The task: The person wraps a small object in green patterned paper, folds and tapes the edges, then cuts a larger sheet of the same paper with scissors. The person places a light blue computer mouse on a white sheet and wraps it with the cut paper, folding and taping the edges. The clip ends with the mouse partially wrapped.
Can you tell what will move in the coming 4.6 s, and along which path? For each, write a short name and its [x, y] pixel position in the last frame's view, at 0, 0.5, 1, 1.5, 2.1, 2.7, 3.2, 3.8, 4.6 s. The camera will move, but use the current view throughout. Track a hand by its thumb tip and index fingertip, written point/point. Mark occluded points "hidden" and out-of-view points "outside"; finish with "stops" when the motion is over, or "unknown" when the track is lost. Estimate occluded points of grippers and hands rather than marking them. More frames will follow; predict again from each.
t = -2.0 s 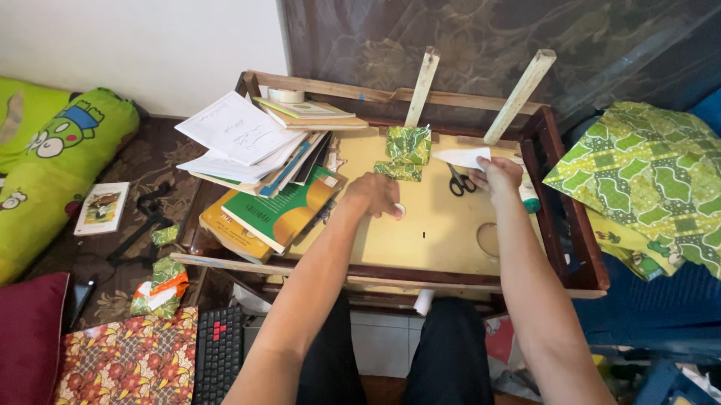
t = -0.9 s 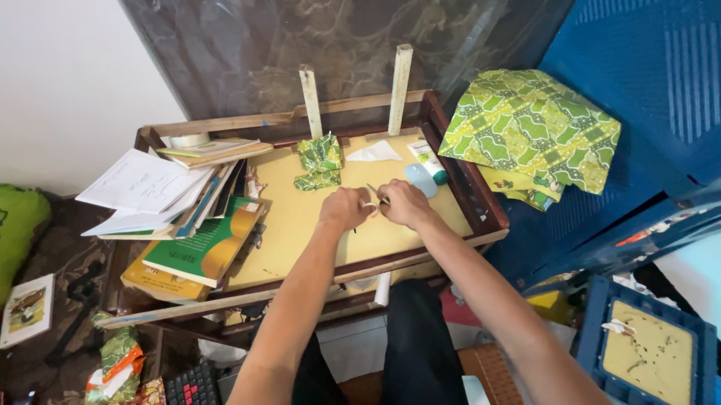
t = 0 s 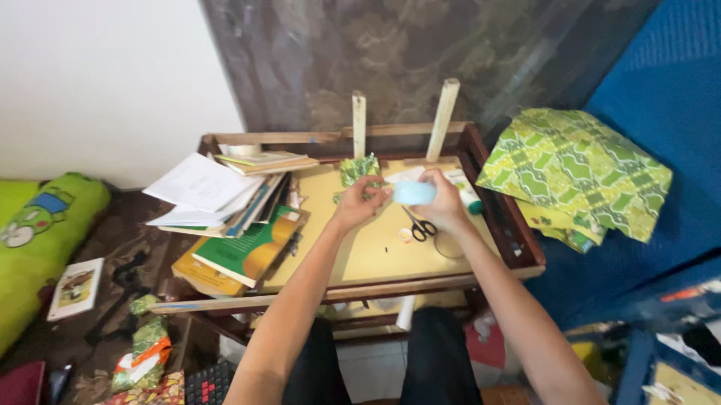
light blue computer mouse: [413, 194] [365, 186] [367, 189] [370, 185] [369, 184] [371, 178] [373, 206] [376, 224] [377, 230]
left hand: [388, 193]/[380, 183] [366, 195]/[361, 177] [367, 201]/[367, 181] [360, 189]/[356, 175] [359, 196]/[360, 178] [357, 190]/[350, 169] [369, 214]/[373, 200] [370, 238]/[376, 217] [375, 245]/[370, 222]
right hand: [413, 206]/[423, 181] [389, 184]/[387, 166] [391, 181]/[381, 189] [387, 187]/[383, 172] [394, 181]/[387, 175] [391, 185]/[390, 167] [387, 208]/[382, 198] [385, 231]/[383, 212] [402, 212]/[393, 200]

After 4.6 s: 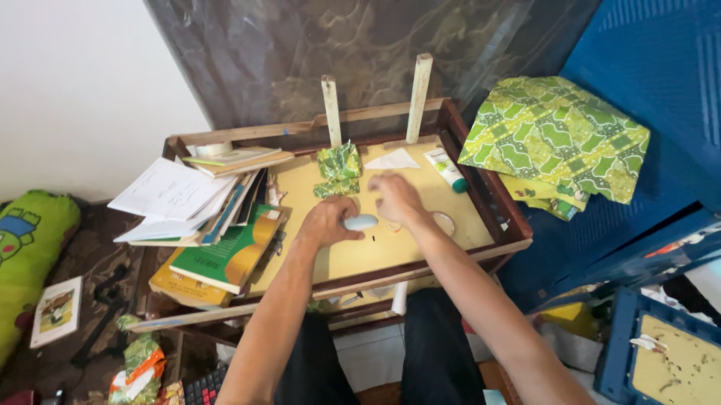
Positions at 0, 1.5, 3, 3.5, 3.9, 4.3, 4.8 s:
green patterned wrapping sheet with white back: [557, 136] [479, 171] [383, 166] [375, 166] [376, 169] [383, 166] [382, 194]
left hand: [360, 237]/[352, 215] [350, 181]/[357, 171] [281, 160]/[302, 142] [345, 184]/[336, 169] [322, 175]/[328, 166] [329, 181]/[324, 171] [314, 188]/[313, 184]
right hand: [383, 201]/[373, 189] [522, 73]/[488, 79] [440, 172]/[440, 129] [418, 140]/[410, 112] [444, 131]/[428, 132] [427, 168]/[424, 163] [441, 161]/[432, 159]

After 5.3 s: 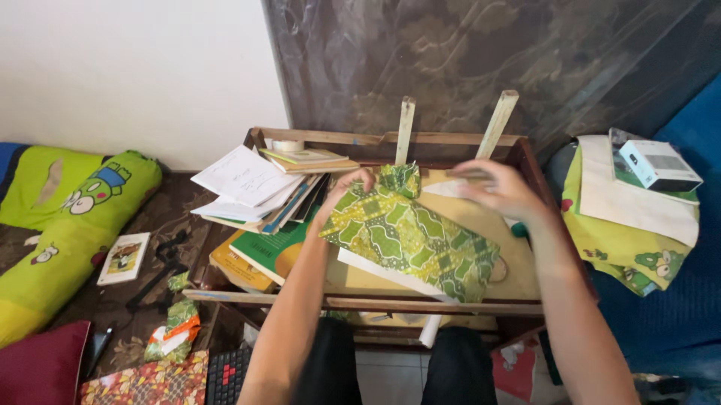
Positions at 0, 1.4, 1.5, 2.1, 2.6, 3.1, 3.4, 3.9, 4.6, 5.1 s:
green patterned wrapping sheet with white back: [411, 240] [411, 184] [416, 189] [428, 195] [429, 194] [424, 182] [422, 181] [431, 167] [468, 150] [465, 151]
left hand: [370, 187]/[368, 190] [384, 167]/[379, 151] [388, 167]/[388, 151] [406, 178]/[411, 158] [402, 171]/[408, 166] [399, 165]/[404, 160] [395, 164]/[401, 164] [391, 165]/[401, 166] [412, 190]/[413, 179] [413, 182]/[413, 177]
right hand: [461, 194]/[458, 175] [425, 170]/[453, 135] [445, 161]/[464, 129] [489, 174]/[484, 172] [472, 174]/[481, 163] [455, 146]/[459, 134] [450, 149]/[449, 142] [441, 154]/[445, 145] [486, 140]/[489, 129] [480, 142]/[484, 131]

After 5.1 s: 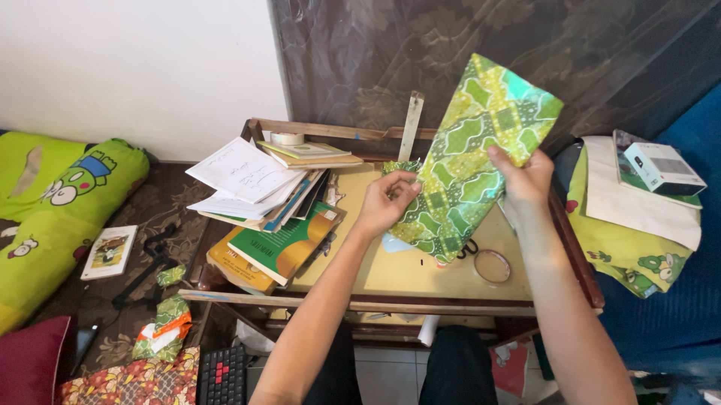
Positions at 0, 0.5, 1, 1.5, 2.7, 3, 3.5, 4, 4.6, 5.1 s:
green patterned wrapping sheet with white back: [474, 158] [415, 196] [417, 210] [401, 202] [445, 204] [447, 209] [452, 205] [455, 248] [383, 268] [414, 233]
left hand: [419, 187]/[419, 182] [389, 155]/[393, 150] [391, 165]/[394, 161] [366, 158]/[371, 159] [421, 184]/[417, 176] [418, 187]/[413, 176] [387, 172]/[388, 164] [439, 185]/[433, 182] [393, 322]/[402, 292] [444, 212]/[430, 209]
right hand: [490, 149]/[494, 138] [428, 175]/[430, 172] [457, 138]/[458, 154] [425, 204]/[422, 206] [501, 187]/[496, 184] [532, 192]/[523, 193] [552, 198]/[539, 196] [454, 190]/[453, 185] [428, 346]/[415, 292] [449, 221]/[457, 215]

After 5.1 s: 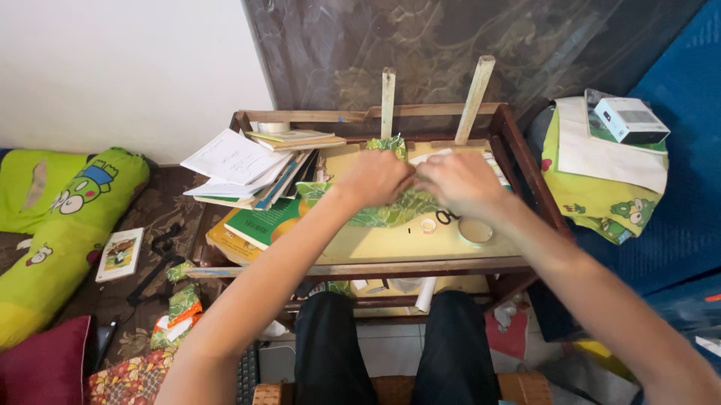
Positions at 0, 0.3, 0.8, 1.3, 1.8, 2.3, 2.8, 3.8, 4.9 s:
black-handled scissors: [445, 214] [445, 214] [445, 214] hidden hidden hidden hidden [441, 194] [416, 214]
green patterned wrapping sheet with white back: [389, 202] [420, 187] [411, 173] [406, 182] [406, 195] [383, 176] [390, 146] [348, 136] [354, 138]
left hand: [415, 179]/[403, 179] [404, 166]/[389, 166] [348, 115]/[346, 124] [352, 111]/[350, 116] [391, 126]/[383, 122] [333, 106]/[328, 106] [355, 111]/[294, 79] [343, 152]/[343, 146] [350, 154]/[344, 143]
right hand: [420, 188]/[428, 182] [462, 151]/[451, 153] [480, 151]/[472, 151] [471, 175]/[467, 168] [420, 155]/[417, 152] [464, 178]/[486, 188] [422, 145]/[425, 142] [440, 202]/[440, 188] [429, 212]/[404, 215]

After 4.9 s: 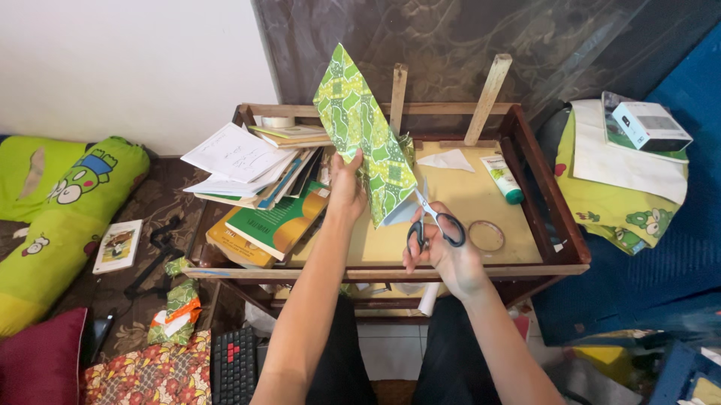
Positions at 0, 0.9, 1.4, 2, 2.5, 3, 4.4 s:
black-handled scissors: [429, 217] [420, 227] [419, 224] [417, 230] [421, 226] [421, 223] [454, 224]
green patterned wrapping sheet with white back: [364, 135] [362, 126] [367, 129] [370, 132] [385, 139] [382, 135] [369, 133]
left hand: [360, 152]/[353, 140] [363, 144]/[344, 129] [372, 146]/[357, 129] [380, 150]/[364, 134] [393, 158]/[374, 140] [395, 159]/[373, 134] [385, 157]/[358, 137]
right hand: [445, 217]/[418, 218] [429, 230]/[410, 227] [430, 230]/[409, 229] [424, 235]/[417, 240] [432, 234]/[417, 232] [433, 227]/[417, 235] [447, 239]/[469, 220]

